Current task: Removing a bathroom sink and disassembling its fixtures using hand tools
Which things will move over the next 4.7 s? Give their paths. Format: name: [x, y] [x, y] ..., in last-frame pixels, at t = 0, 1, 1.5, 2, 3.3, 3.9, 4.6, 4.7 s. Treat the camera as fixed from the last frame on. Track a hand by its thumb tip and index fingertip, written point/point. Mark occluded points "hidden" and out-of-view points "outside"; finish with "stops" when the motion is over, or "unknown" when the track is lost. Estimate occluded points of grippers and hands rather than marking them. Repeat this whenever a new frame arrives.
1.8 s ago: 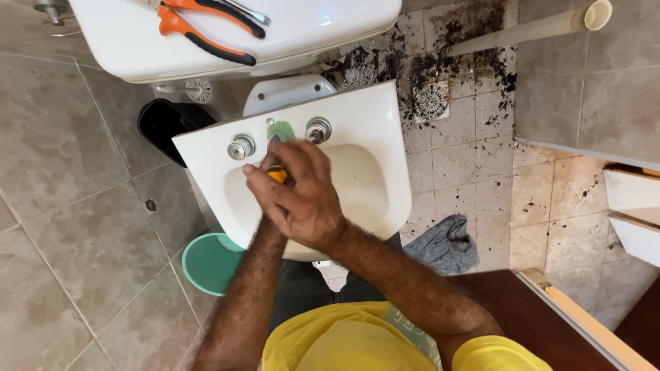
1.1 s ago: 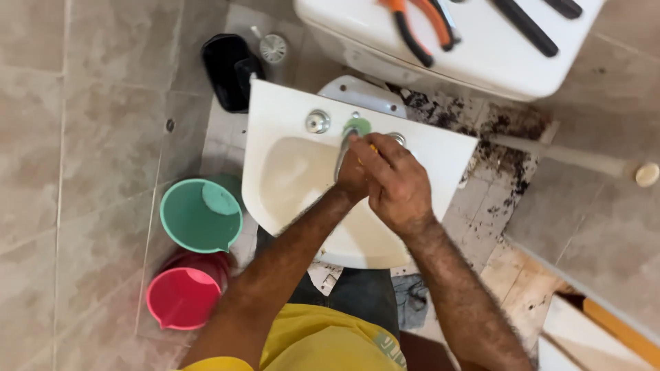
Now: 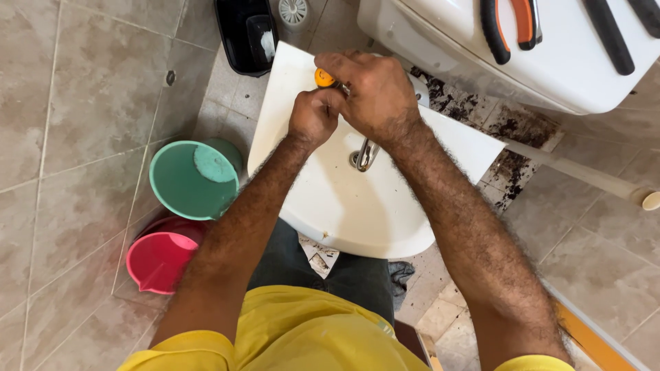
orange and black screwdriver: [328, 80] [321, 127] [313, 117] hidden [330, 112] [326, 116] [360, 108] [355, 108]
left hand: [325, 110]/[336, 115] [348, 121]/[345, 116] [307, 92]/[331, 92] [341, 118]/[338, 111] [295, 122]/[338, 98] [295, 154]/[318, 100] [314, 127]/[309, 134] [319, 124]/[312, 131]
right hand: [316, 96]/[319, 59] [299, 142]/[324, 113] [318, 136]/[314, 130] [339, 126]/[334, 111] [297, 117]/[307, 92] [301, 107]/[349, 40] [296, 117]/[309, 98] [304, 112]/[308, 98]

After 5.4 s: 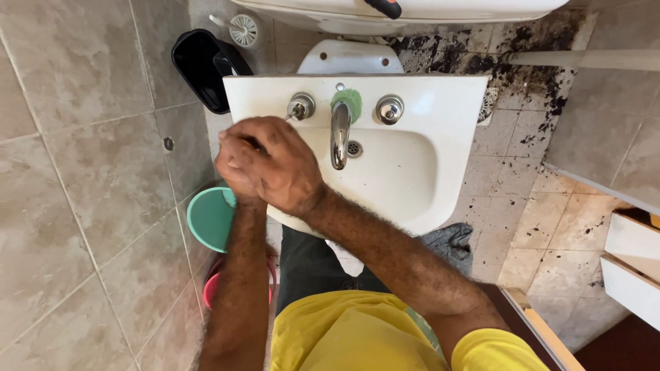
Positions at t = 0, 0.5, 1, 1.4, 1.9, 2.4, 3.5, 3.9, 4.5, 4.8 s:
orange and black screwdriver: [286, 122] [375, 157] [445, 185] [442, 160] [443, 162] hidden hidden hidden hidden hidden
chrome tap knob: [389, 110] [389, 110] [389, 110] [389, 110] [389, 110] [389, 110] [389, 110] [389, 110] [388, 140] [416, 142]
left hand: [279, 147]/[272, 144] [291, 133]/[287, 122] [295, 122]/[295, 118] [297, 116]/[297, 115] [300, 113]/[298, 112] [303, 111]/[295, 119] [351, 196]/[360, 197] [309, 140]/[297, 136] [317, 122]/[300, 112] [320, 124]/[300, 116]
right hand: [239, 152]/[234, 131] [250, 205]/[232, 195] [390, 135]/[398, 128] [390, 122]/[396, 121] [389, 125]/[396, 119] [396, 138]/[396, 132] [353, 215]/[354, 211] [382, 146]/[406, 124] [372, 147]/[392, 140] [398, 151]/[418, 146]

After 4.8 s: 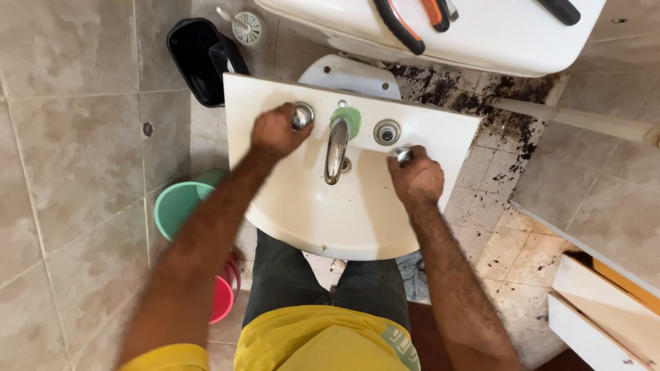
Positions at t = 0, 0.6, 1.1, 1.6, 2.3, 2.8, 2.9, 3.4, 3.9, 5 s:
orange and black screwdriver: hidden [401, 234] [375, 239] [389, 267] hidden hidden hidden hidden hidden [377, 232]
chrome tap knob: [299, 118] [298, 147] [330, 212] [330, 221] [332, 196] [327, 190] [325, 192] [316, 204] [325, 191] [325, 191]
chrome tap knob: [403, 157] [392, 180] [361, 219] [351, 214] [343, 210] [345, 198] stops
left hand: [311, 128]/[292, 118] [307, 150]/[308, 139] [327, 210]/[340, 204] [326, 205]/[335, 211] [335, 199]/[328, 190] [332, 197]/[324, 184] [332, 198]/[323, 184] [324, 211]/[316, 195] [320, 209]/[314, 200] [306, 122]/[301, 119]
right hand: [385, 164]/[404, 162] [385, 187]/[392, 170] [344, 233]/[360, 201] [324, 242]/[339, 207] [363, 246]/[370, 232] [365, 244]/[371, 232] [365, 243]/[372, 230] [360, 242]/[367, 230] [375, 248]/[371, 242] [387, 233]/[384, 228]

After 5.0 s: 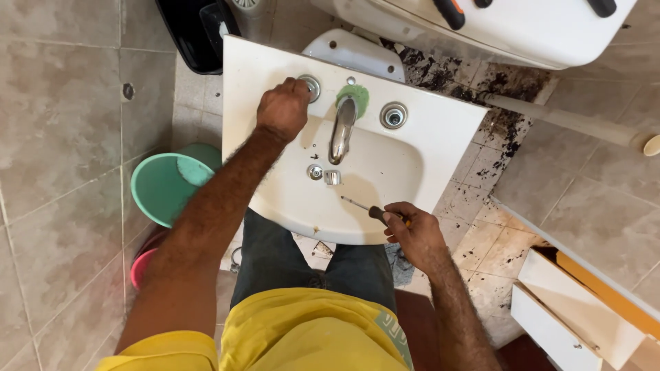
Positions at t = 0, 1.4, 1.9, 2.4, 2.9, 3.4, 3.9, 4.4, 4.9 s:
orange and black screwdriver: [376, 213] [372, 208] [253, 238] [268, 241] [304, 181] [308, 195] [343, 223] [356, 220] [370, 224]
black groove-joint pliers: [601, 6] [601, 6] outside [403, 155] [395, 149] [383, 154] [398, 160] [399, 163] [409, 162]
chrome tap base ring: [393, 115] [393, 115] [393, 115] [393, 115] [393, 115] [410, 111] [412, 115] [401, 114] [400, 115]
left hand: [306, 96]/[301, 93] [374, 164]/[380, 162] [278, 232]/[275, 237] [287, 240]/[285, 244] [319, 179]/[307, 156] [323, 204]/[318, 179] [355, 225]/[352, 203] [367, 208]/[370, 214] [383, 212]/[387, 218]
right hand: [387, 215]/[384, 210] [438, 184]/[441, 163] [545, 24]/outside [389, 190]/[381, 146] [385, 184]/[377, 138] [379, 181]/[364, 137] [389, 188]/[369, 154] [395, 188]/[374, 161] [406, 185]/[385, 164]

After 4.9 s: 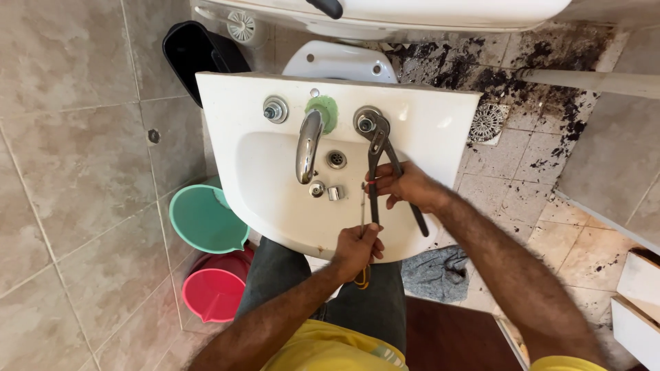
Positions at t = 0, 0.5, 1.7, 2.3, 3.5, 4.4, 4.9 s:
orange and black screwdriver: [362, 237] [339, 241] [306, 223] [284, 248] [212, 152] [240, 171] [226, 96]
black groove-joint pliers: [385, 170] [372, 173] [357, 179] [314, 208] [256, 144] [275, 148] [397, 151]
chrome tap base ring: [275, 109] [275, 109] [275, 109] [275, 109] [295, 106] stops
left hand: [374, 224]/[382, 229] [348, 220]/[354, 226] [321, 214]/[326, 218] [297, 238]/[304, 247] [223, 152]/[223, 148] [248, 180]/[250, 181] [226, 123]/[231, 65]
right hand: [390, 194]/[369, 172] [379, 205]/[347, 168] [356, 205]/[340, 169] [324, 241]/[314, 208] [246, 170]/[238, 131] [268, 179]/[254, 143] [404, 189]/[405, 142]

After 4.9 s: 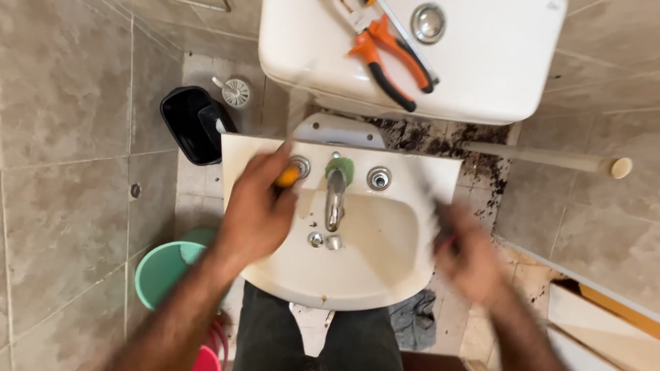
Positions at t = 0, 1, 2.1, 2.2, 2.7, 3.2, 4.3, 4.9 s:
black groove-joint pliers: [438, 211] [477, 116] [477, 116] [477, 116] [477, 116] [477, 116] [536, 135] [365, 236]
chrome tap base ring: [299, 167] [301, 158] [300, 161] [305, 165] [302, 160] [314, 257] hidden [321, 256]
chrome tap base ring: [379, 178] [377, 170] [379, 176] [379, 176] [378, 174] [353, 264] hidden hidden
left hand: [285, 191]/[294, 142] [296, 171]/[298, 161] [315, 171]/[291, 165] [307, 178]/[299, 148] [306, 176]/[293, 157] [319, 266]/[312, 253] [358, 265]/[356, 254] [355, 220]/[353, 223]
right hand: [434, 241]/[429, 202] [362, 179]/[387, 183] [371, 188]/[381, 174] [378, 189]/[373, 180] [377, 185]/[374, 181] [350, 270]/[350, 267] [534, 168]/[529, 133] [358, 267]/[348, 240]

